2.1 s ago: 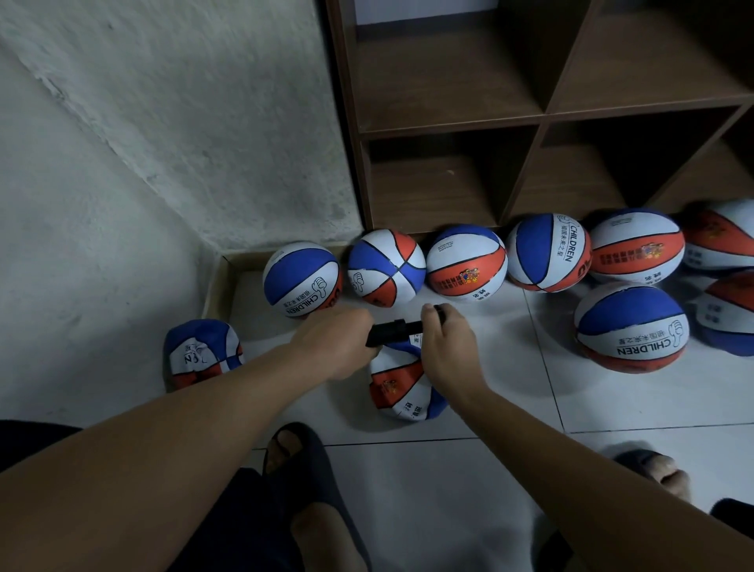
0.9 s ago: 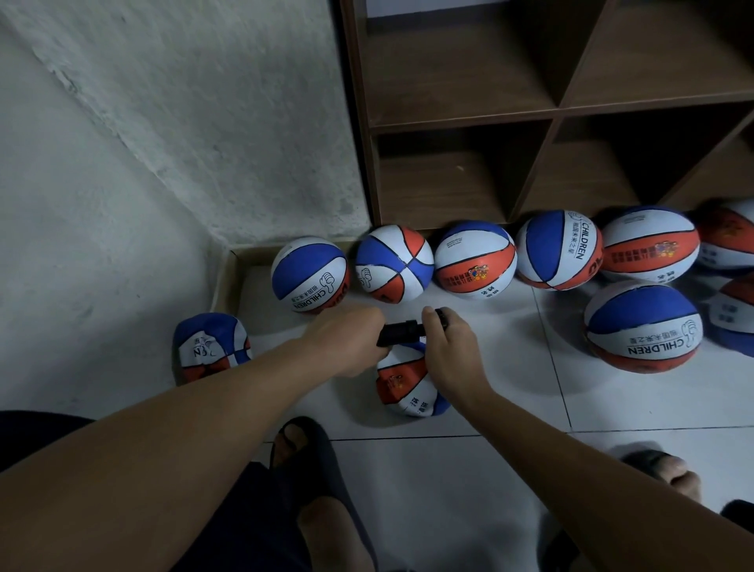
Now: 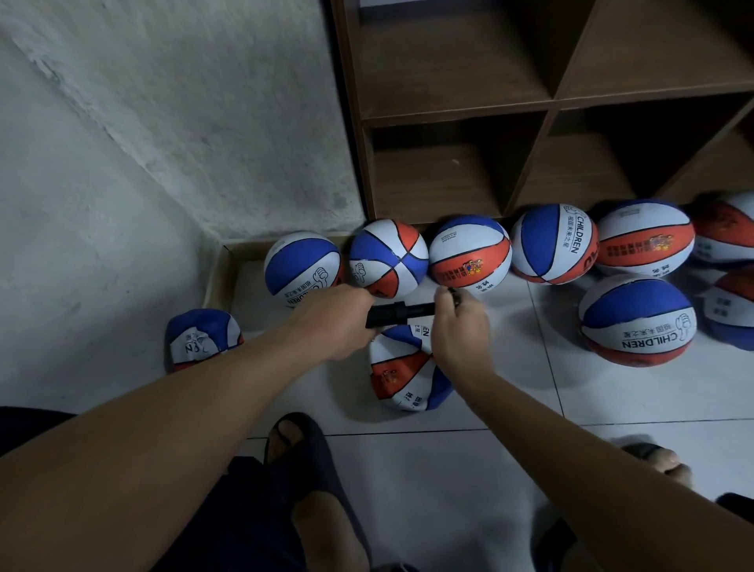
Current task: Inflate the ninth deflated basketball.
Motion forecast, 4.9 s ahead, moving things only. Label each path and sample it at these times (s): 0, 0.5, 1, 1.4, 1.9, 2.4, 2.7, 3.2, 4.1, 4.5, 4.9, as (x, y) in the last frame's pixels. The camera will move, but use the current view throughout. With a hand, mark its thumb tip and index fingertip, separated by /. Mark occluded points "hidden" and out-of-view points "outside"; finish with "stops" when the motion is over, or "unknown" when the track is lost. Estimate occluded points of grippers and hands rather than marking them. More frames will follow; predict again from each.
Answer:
black hand pump: (390, 314) (395, 317) (390, 321) (396, 327) (393, 317) (396, 326) (393, 317) (395, 326) (393, 328) (396, 332) (391, 318)
left hand: (381, 323)/(360, 326) (387, 325)/(369, 327) (382, 330)/(360, 329) (389, 336)/(367, 336) (383, 327)/(361, 328) (389, 335)/(369, 333) (389, 328)/(367, 329) (390, 340)/(365, 337) (385, 347)/(360, 340) (393, 346)/(367, 340) (385, 336)/(358, 335)
right hand: (444, 292)/(436, 314) (426, 293)/(421, 317) (457, 305)/(451, 324) (423, 308)/(415, 328) (482, 293)/(485, 312) (422, 304)/(413, 326) (444, 294)/(438, 315) (448, 306)/(443, 326) (470, 304)/(469, 322) (420, 311)/(414, 331) (465, 294)/(464, 315)

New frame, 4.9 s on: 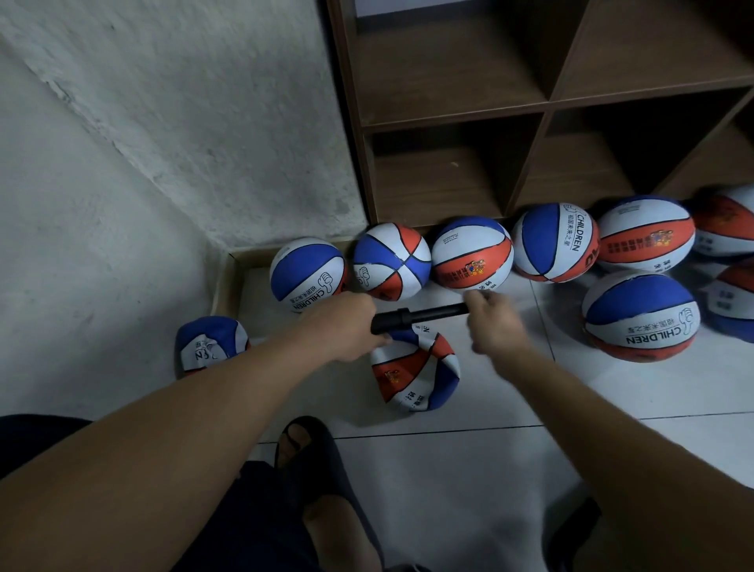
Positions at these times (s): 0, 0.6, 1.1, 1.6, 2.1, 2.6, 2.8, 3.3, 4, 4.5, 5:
black hand pump: (396, 320) (405, 327) (393, 318) (403, 320) (397, 320) (399, 329) (406, 331) (395, 326) (401, 333) (393, 318) (402, 324)
left hand: (390, 337)/(364, 337) (397, 336)/(375, 330) (384, 331)/(364, 332) (395, 330)/(376, 326) (388, 329)/(368, 330) (388, 338)/(369, 335) (395, 339)/(377, 333) (380, 340)/(363, 332) (393, 342)/(372, 339) (375, 326)/(358, 329) (396, 331)/(376, 327)
right hand: (468, 294)/(468, 314) (436, 311)/(429, 329) (463, 293)/(457, 309) (448, 302)/(439, 318) (448, 297)/(440, 312) (454, 312)/(445, 330) (432, 311)/(420, 326) (478, 305)/(475, 325) (426, 311)/(417, 332) (482, 295)/(481, 312) (427, 301)/(420, 323)

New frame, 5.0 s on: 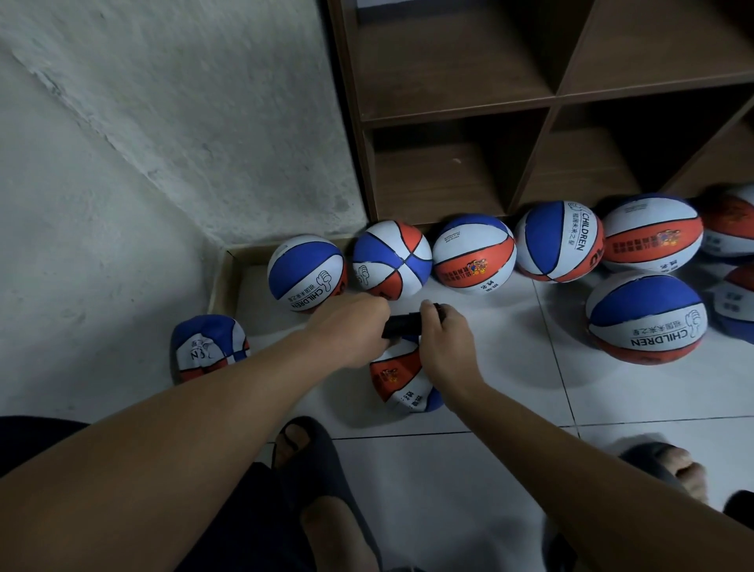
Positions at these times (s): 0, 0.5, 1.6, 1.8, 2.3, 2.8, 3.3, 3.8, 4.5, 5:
left hand: (396, 332)/(375, 329) (374, 326)/(357, 328) (379, 322)/(361, 327) (386, 331)/(368, 332) (393, 331)/(374, 332) (380, 329)/(358, 333) (392, 339)/(372, 341) (390, 330)/(367, 332) (393, 337)/(374, 337) (383, 335)/(362, 336)
right hand: (428, 302)/(420, 324) (482, 293)/(481, 318) (480, 284)/(477, 308) (481, 290)/(478, 309) (427, 297)/(419, 318) (482, 282)/(482, 299) (422, 304)/(415, 325) (469, 285)/(466, 302) (424, 304)/(417, 323) (488, 296)/(480, 310)

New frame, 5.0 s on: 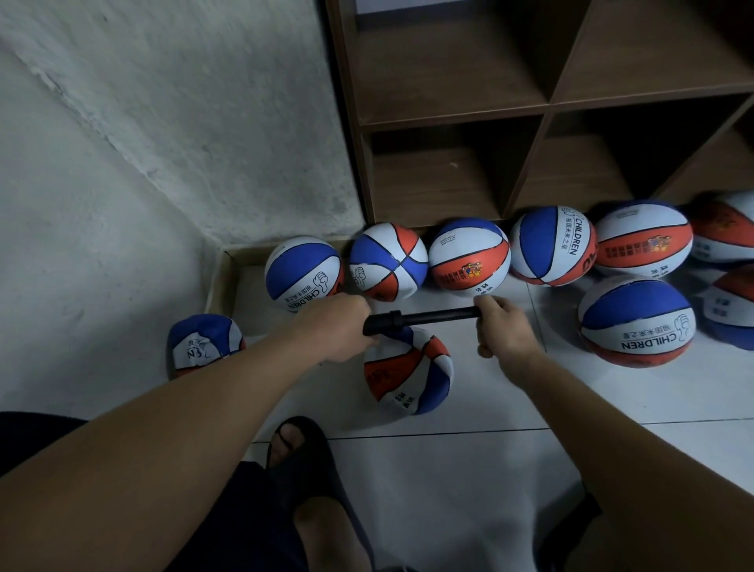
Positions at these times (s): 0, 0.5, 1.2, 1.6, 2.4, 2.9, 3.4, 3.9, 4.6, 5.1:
black hand pump: (390, 321) (400, 342) (388, 325) (400, 341) (394, 339) (399, 350) (386, 333) (398, 342) (386, 327) (402, 331)
left hand: (378, 336)/(358, 336) (378, 347)/(368, 347) (371, 337)/(352, 336) (378, 347)/(368, 343) (380, 353)/(362, 348) (382, 359)/(370, 354) (375, 351)/(355, 348) (372, 348)/(368, 348) (375, 343)/(350, 344) (391, 338)/(372, 337)
right hand: (482, 298)/(474, 312) (425, 327)/(412, 337) (476, 309)/(471, 324) (429, 328)/(418, 341) (472, 320)/(466, 337) (424, 332)/(412, 345) (477, 311)/(477, 325) (422, 326)/(412, 342) (475, 305)/(470, 318) (424, 308)/(418, 330)

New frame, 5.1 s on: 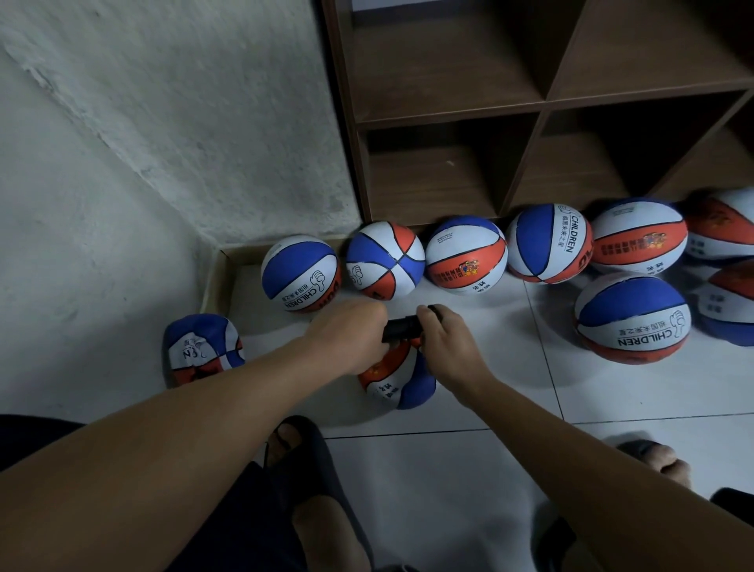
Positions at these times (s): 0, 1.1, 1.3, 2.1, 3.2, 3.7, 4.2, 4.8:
black hand pump: (399, 329) (397, 332) (397, 334) (395, 333) (394, 335) (377, 334) (394, 333) (376, 326)
left hand: (389, 336)/(370, 336) (375, 342)/(365, 338) (383, 342)/(366, 344) (382, 340)/(372, 344) (382, 339)/(376, 338) (367, 350)/(346, 348) (380, 340)/(368, 335) (359, 338)/(342, 341)
right hand: (422, 306)/(416, 328) (419, 312)/(411, 331) (421, 310)/(415, 333) (424, 314)/(418, 332) (419, 314)/(412, 334) (458, 309)/(454, 331) (424, 312)/(418, 332) (467, 304)/(462, 321)

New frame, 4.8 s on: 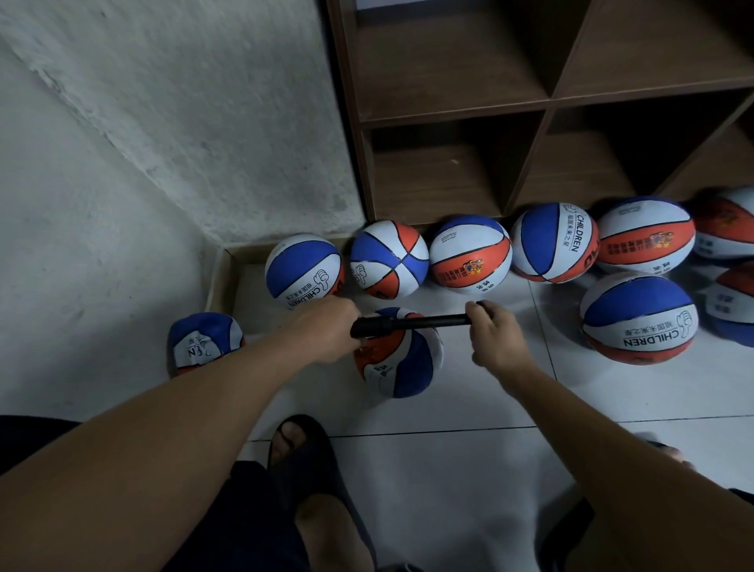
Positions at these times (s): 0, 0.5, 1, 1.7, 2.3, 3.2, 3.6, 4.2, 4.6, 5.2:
black hand pump: (379, 326) (400, 331) (376, 323) (397, 333) (387, 328) (380, 330) (393, 333) (383, 329) (383, 328) (394, 337)
left hand: (363, 337)/(345, 340) (393, 340)/(383, 341) (362, 335)/(343, 339) (389, 340)/(374, 339) (378, 337)/(361, 336) (369, 353)/(348, 348) (384, 344)/(368, 339) (374, 341)/(360, 336) (375, 338)/(356, 340) (386, 350)/(371, 348)
right hand: (471, 304)/(466, 321) (424, 311)/(422, 331) (454, 304)/(453, 324) (422, 313)/(416, 331) (447, 314)/(442, 334) (471, 312)/(472, 332) (433, 317)/(426, 335) (443, 307)/(439, 329) (451, 310)/(444, 328) (420, 313)/(414, 333)

